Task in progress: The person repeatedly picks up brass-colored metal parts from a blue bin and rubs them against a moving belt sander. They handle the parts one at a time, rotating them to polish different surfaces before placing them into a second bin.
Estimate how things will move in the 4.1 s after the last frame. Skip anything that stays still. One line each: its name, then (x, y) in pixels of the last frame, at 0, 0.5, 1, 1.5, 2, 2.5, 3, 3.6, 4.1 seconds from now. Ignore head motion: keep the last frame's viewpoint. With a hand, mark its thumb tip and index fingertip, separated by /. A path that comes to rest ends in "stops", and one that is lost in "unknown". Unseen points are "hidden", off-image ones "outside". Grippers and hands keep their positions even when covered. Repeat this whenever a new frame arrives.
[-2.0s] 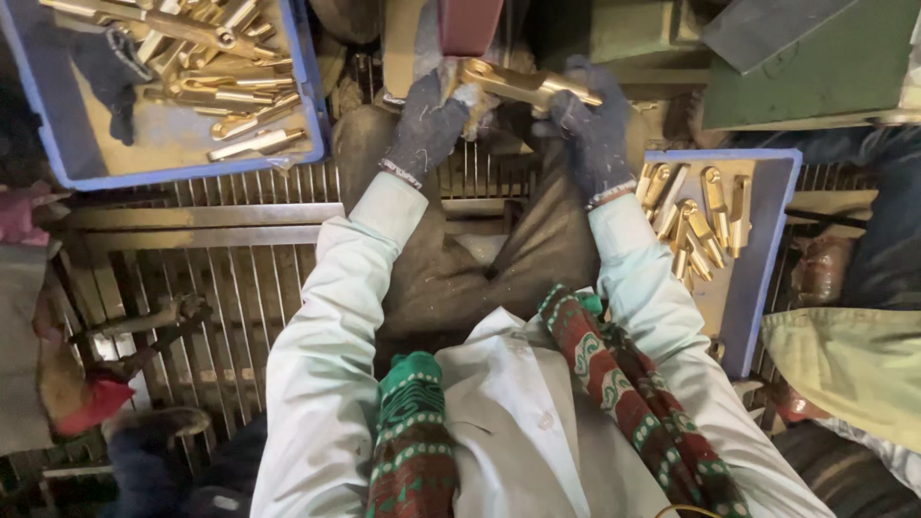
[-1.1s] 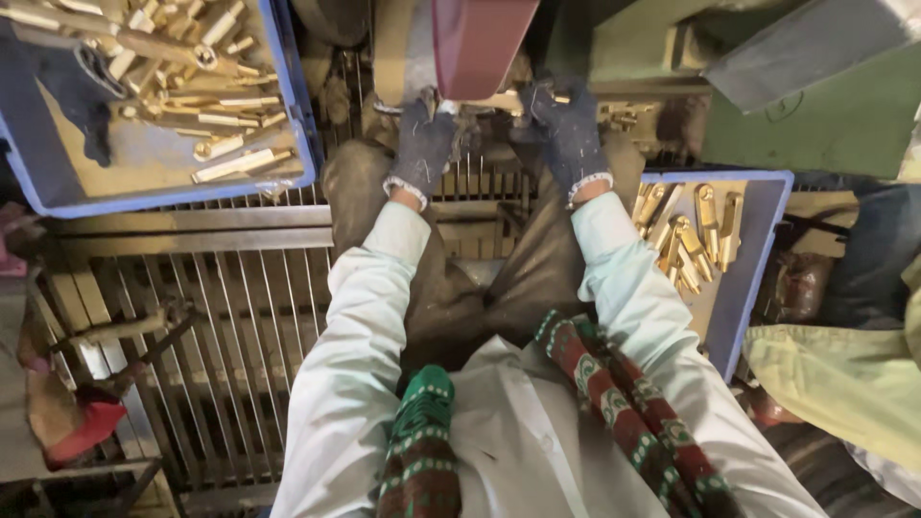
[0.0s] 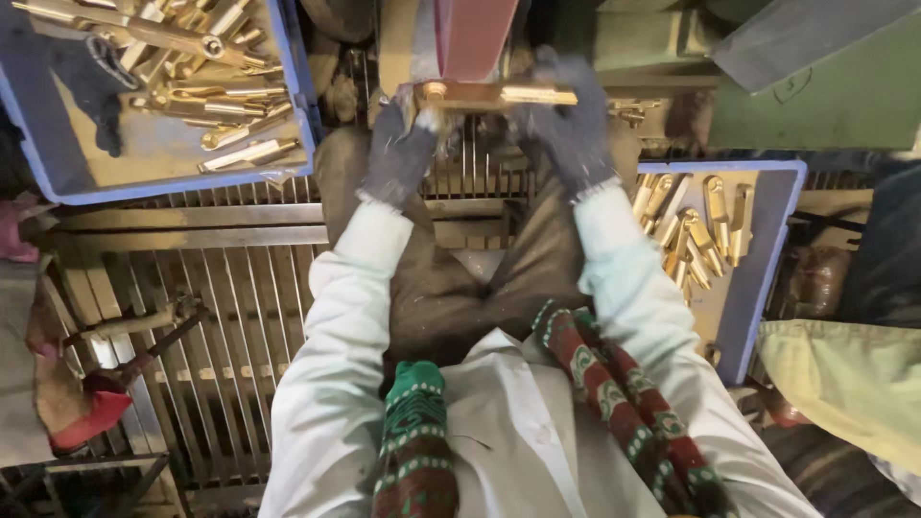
brass metal part: (492, 95) (493, 199) (477, 156) (486, 149) (499, 199) (497, 268) (491, 166) (488, 123) (288, 159)
left hand: (437, 106)/(419, 97) (454, 208)/(456, 159) (466, 116)/(479, 110) (459, 139)/(465, 115) (476, 180)/(479, 147) (482, 261)/(501, 220) (476, 133)/(489, 121) (468, 104)/(480, 105) (222, 155)/(235, 129)
right hand: (514, 94)/(533, 80) (502, 234)/(520, 168) (471, 205)/(461, 166) (477, 155)/(466, 156) (506, 262)/(482, 219) (505, 304)/(477, 250) (479, 225)/(475, 197) (479, 179)/(470, 157) (584, 213)/(601, 185)

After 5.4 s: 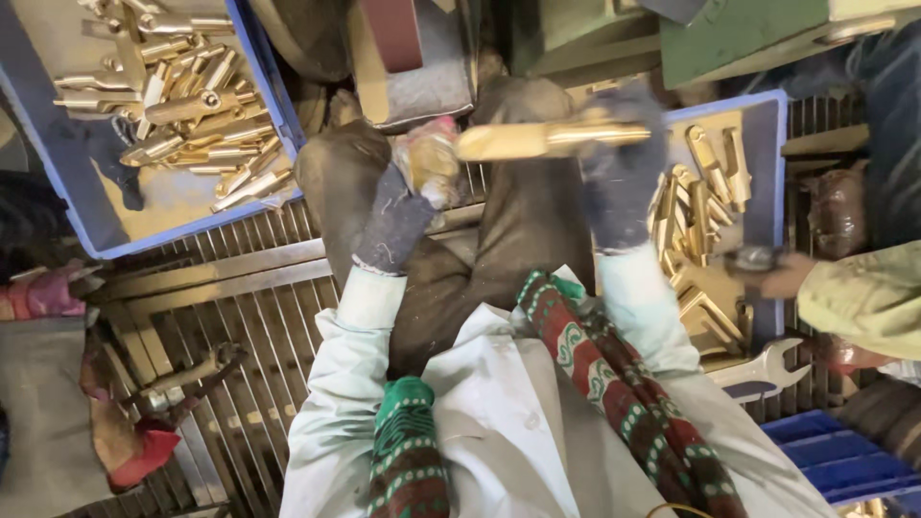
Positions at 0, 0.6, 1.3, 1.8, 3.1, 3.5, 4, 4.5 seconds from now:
brass metal part: (550, 138) (441, 75) (455, 92) (403, 102) (431, 115) (436, 96) (437, 97) (455, 119)
left hand: (443, 176)/(433, 136) (386, 113)/(379, 119) (407, 102)/(404, 101) (348, 80)/(344, 63) (376, 141)/(370, 119) (384, 116)/(385, 120) (390, 103)/(395, 115) (399, 140)/(393, 105)
right hand: (587, 139)/(617, 106) (471, 75)/(483, 55) (485, 81)/(501, 61) (427, 139)/(432, 121) (477, 126)/(489, 87) (466, 78)/(481, 60) (460, 73)/(471, 66) (493, 124)/(515, 57)

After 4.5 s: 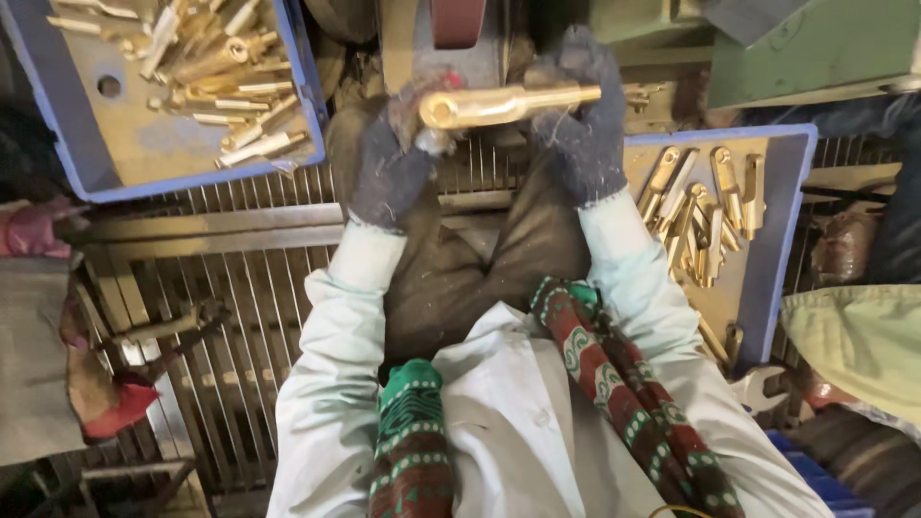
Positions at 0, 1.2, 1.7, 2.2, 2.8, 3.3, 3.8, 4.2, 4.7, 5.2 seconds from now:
brass metal part: (504, 104) (505, 83) (494, 84) (480, 86) (496, 170) (471, 126) (481, 118) (481, 139) (478, 151) (474, 107)
left hand: (444, 118)/(440, 80) (459, 87)/(460, 93) (450, 93)/(448, 101) (439, 91)/(440, 93) (472, 163)/(461, 116) (462, 82)/(474, 77) (458, 106)/(457, 96) (476, 150)/(471, 107) (464, 123)/(484, 99) (452, 85)/(466, 80)
right hand: (545, 114)/(573, 48) (540, 72)/(564, 54) (526, 67)/(545, 52) (513, 65)/(528, 51) (496, 221)/(510, 157) (464, 173)/(460, 134) (470, 122)/(459, 124) (479, 206)/(481, 161) (457, 207)/(474, 156) (456, 131)/(459, 136)

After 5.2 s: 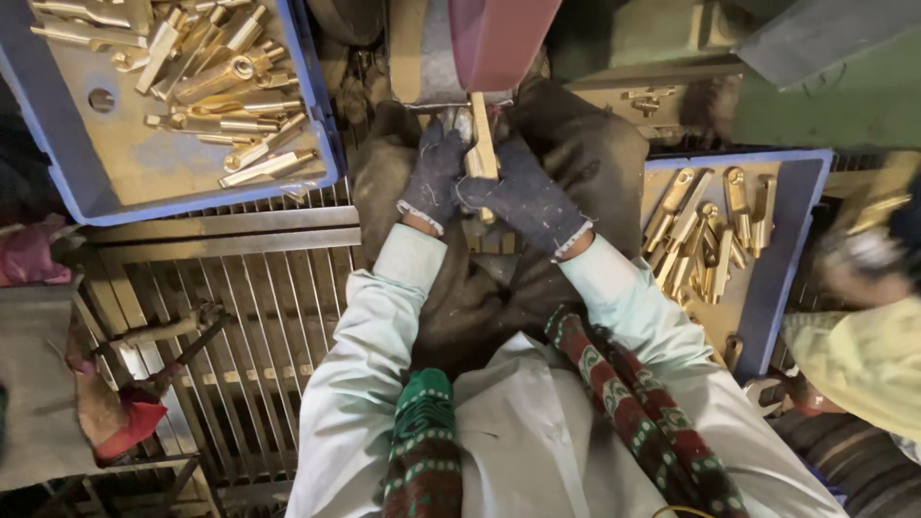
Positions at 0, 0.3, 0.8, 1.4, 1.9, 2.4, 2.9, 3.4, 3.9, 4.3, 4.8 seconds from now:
brass metal part: (484, 151) (485, 134) (308, 156) hidden hidden hidden hidden hidden hidden hidden hidden
brass metal part: hidden hidden hidden hidden (568, 264) (529, 200) (490, 102) (506, 98) (460, 152) (461, 108) (462, 100)
left hand: (461, 122)/(475, 114) (463, 120)/(474, 111) (249, 160)/(268, 144) (313, 146)/(341, 112) (485, 258)/(480, 189) (485, 223)/(484, 182) (446, 110)/(440, 113) (463, 107)/(461, 94) (423, 158)/(401, 111) (427, 67)/(420, 54) (425, 60)/(407, 55)
right hand: (466, 187)/(468, 187) (471, 162)/(464, 165) (647, 193)/(668, 182) (656, 207)/(673, 216) (594, 242)/(557, 235) (565, 208)/(574, 161) (529, 86)/(536, 72) (549, 84)/(560, 67) (486, 190)/(502, 150) (475, 149)/(469, 146) (475, 136)/(477, 140)

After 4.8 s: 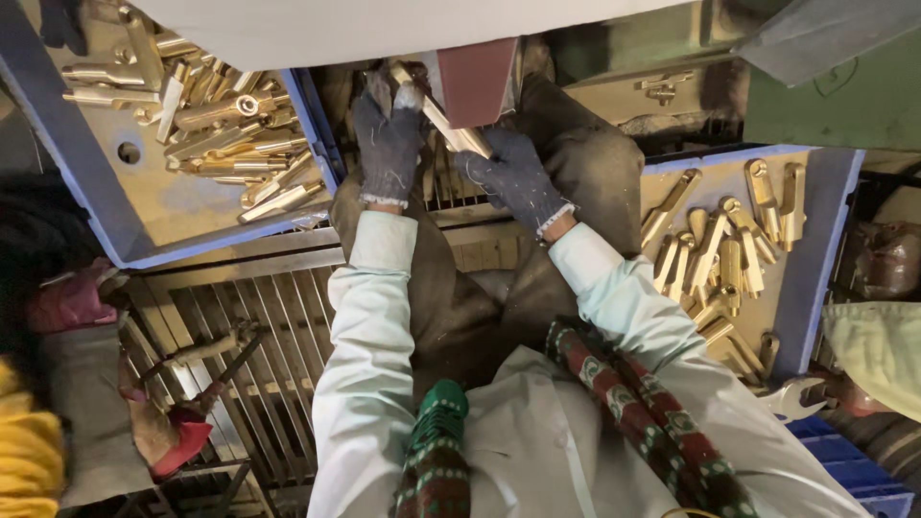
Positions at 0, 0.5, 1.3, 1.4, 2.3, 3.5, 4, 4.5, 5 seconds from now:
brass metal part: (448, 124) (467, 215) (469, 130) (466, 126) (521, 243) (512, 118) (502, 123) (492, 120) (491, 236)
left hand: (408, 88)/(393, 83) (407, 227)/(393, 175) (420, 136)/(427, 143) (422, 133)/(429, 142) (426, 257)/(413, 226) (465, 135)/(469, 126) (461, 142)/(458, 134) (449, 139)/(452, 137) (434, 241)/(431, 197)
right hand: (461, 159)/(465, 161) (504, 224)/(511, 181) (509, 108)/(522, 86) (507, 108)/(521, 90) (562, 258)/(576, 194) (546, 113)/(570, 76) (542, 119)/(576, 80) (531, 113)/(562, 70) (516, 275)/(533, 226)

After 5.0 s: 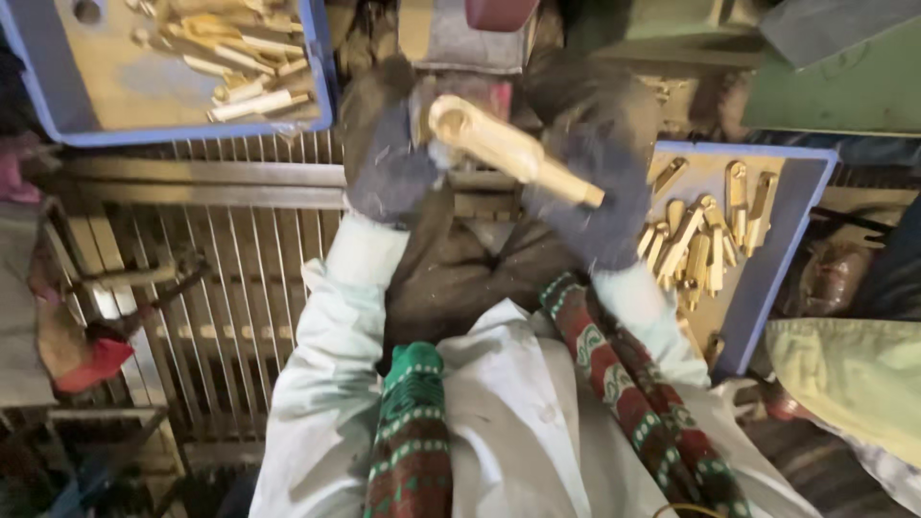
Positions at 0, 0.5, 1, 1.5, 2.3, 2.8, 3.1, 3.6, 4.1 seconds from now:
brass metal part: (511, 151) (512, 167) (497, 132) (501, 115) (500, 146) (498, 111) (506, 88) (262, 87) hidden
left hand: (455, 145)/(454, 108) (499, 161)/(507, 122) (485, 92)/(496, 87) (481, 89)/(489, 96) (489, 118)/(507, 96) (483, 81)/(500, 79) (484, 75)/(498, 71) (205, 89)/(233, 88) (350, 100)/(377, 87)
right hand: (530, 193)/(554, 146) (501, 221)/(512, 151) (486, 177)/(478, 144) (500, 142)/(489, 142) (476, 209)/(488, 159) (488, 154)/(481, 144) (495, 137)/(486, 111) (658, 146)/(686, 129) (615, 136)/(633, 127)

